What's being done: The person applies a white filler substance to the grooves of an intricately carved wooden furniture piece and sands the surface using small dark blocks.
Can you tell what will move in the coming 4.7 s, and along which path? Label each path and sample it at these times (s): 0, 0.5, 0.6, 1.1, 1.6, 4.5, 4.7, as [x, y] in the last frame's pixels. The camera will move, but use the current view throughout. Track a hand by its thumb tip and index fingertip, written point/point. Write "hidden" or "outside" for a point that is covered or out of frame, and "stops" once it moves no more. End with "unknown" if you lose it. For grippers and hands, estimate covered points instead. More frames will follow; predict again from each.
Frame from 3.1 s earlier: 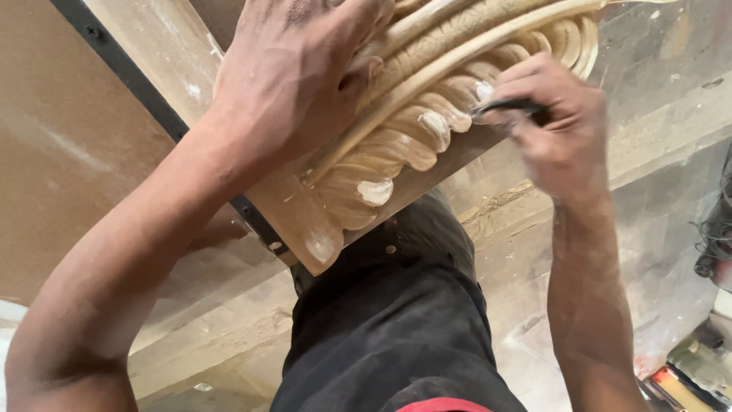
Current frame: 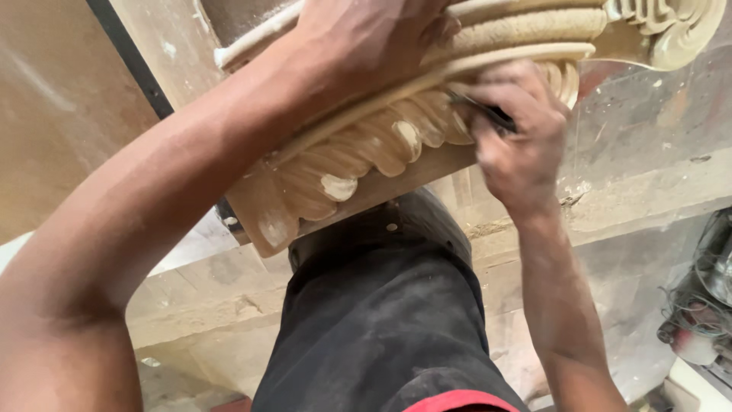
small dark gray folded sandpaper: [489, 112] [480, 98] [478, 107] [518, 123] [509, 120] [491, 91] [585, 107]
right hand: [477, 102]/[466, 96] [462, 94]/[458, 87] [463, 99]/[454, 91] [507, 123]/[499, 110] [517, 124]/[507, 117] [487, 81]/[483, 85] [546, 90]/[548, 92]

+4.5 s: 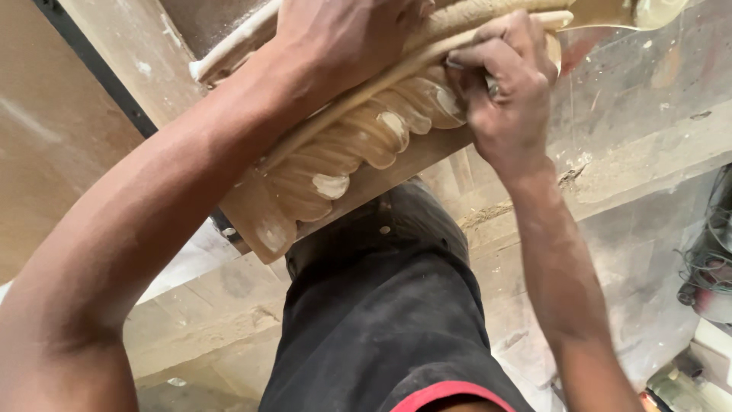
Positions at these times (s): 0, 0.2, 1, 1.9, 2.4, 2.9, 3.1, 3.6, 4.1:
small dark gray folded sandpaper: [471, 71] [568, 75] [498, 49] [526, 54] [511, 59] [520, 87] [526, 108] [521, 140] [504, 157]
right hand: [466, 61]/[462, 66] [526, 63]/[528, 64] [506, 50]/[495, 59] [518, 63]/[514, 64] [518, 61]/[519, 63] [502, 107]/[524, 74] [509, 131]/[556, 79] [530, 146]/[537, 136] [486, 175]/[489, 158]

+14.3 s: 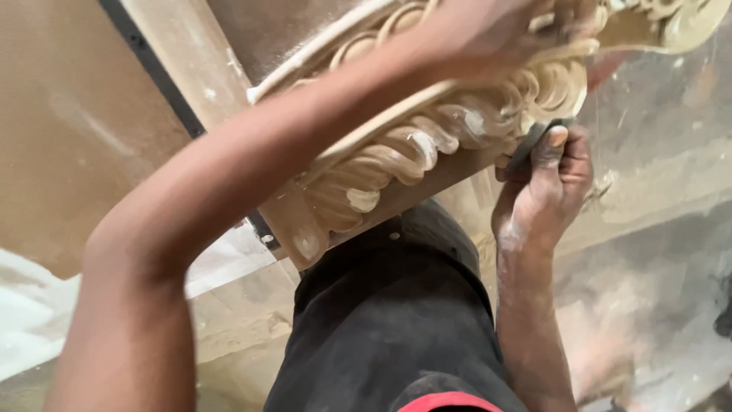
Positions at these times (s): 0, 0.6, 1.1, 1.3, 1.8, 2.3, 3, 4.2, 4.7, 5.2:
small dark gray folded sandpaper: [533, 142] [406, 108] [354, 208] [370, 207] [380, 223] [399, 192] [356, 205] [391, 229] [401, 176] [359, 214]
right hand: [555, 130]/[537, 135] [447, 109]/[433, 92] [470, 38]/[486, 21] [413, 179]/[420, 154] [392, 221]/[397, 209] [416, 196]/[421, 183] [380, 210]/[367, 204] [392, 244]/[384, 236] [397, 216]/[404, 215] [382, 223]/[374, 218]

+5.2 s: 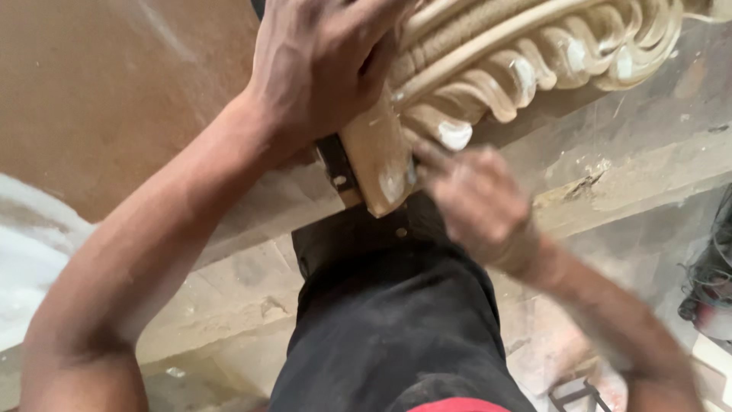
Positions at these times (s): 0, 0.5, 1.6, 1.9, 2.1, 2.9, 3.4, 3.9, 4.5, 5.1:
small dark gray folded sandpaper: [419, 167] [431, 166] [469, 152] [453, 136] [516, 124] [412, 121] [393, 137] [463, 136] [449, 138] [414, 143]
right hand: [446, 177]/[437, 171] [433, 165]/[422, 154] [443, 168]/[440, 159] [455, 161]/[460, 163] [493, 132]/[489, 126] [432, 129]/[428, 126] [434, 160]/[417, 141] [472, 132]/[458, 129] [486, 135]/[469, 138] [472, 173]/[449, 149]

